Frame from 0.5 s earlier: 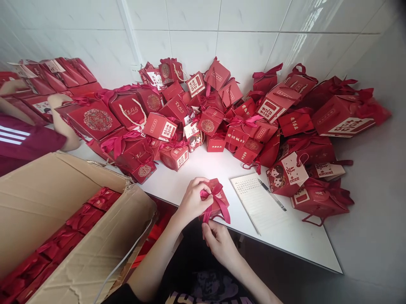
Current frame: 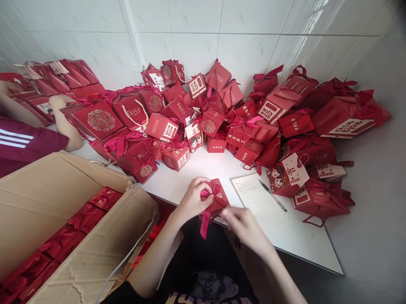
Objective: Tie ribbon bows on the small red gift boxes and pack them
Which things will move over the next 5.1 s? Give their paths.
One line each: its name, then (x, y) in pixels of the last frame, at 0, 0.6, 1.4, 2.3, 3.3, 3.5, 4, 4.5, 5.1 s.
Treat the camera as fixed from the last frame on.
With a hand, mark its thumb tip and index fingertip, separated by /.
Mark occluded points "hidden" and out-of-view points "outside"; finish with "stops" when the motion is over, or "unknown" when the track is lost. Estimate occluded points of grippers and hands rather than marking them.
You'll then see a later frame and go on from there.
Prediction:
left hand: (209, 195)/(210, 195) (200, 184)/(197, 190) (198, 191)/(198, 200) (202, 187)/(199, 197) (213, 191)/(204, 179) (213, 191)/(204, 179) (213, 191)/(205, 180) (214, 191)/(207, 179) (210, 211)/(204, 179)
right hand: (220, 206)/(221, 222) (217, 187)/(220, 192) (223, 188)/(226, 194) (214, 211)/(205, 204) (233, 216)/(229, 223) (226, 210)/(228, 224) (225, 216)/(228, 230) (239, 207)/(239, 206) (217, 214)/(229, 182)

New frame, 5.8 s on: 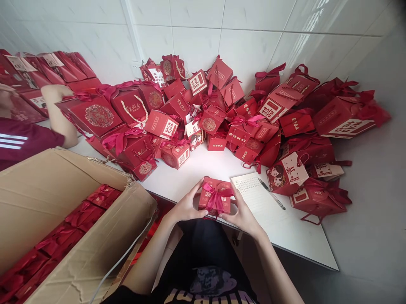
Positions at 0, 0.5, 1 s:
small red gift box with ribbon bow: (216, 196) (226, 188) (237, 188)
left hand: (208, 212)/(205, 178) (207, 181)/(206, 175) (238, 215)/(242, 223)
right hand: (219, 213)/(230, 181) (227, 206)/(247, 175) (232, 209)/(273, 173)

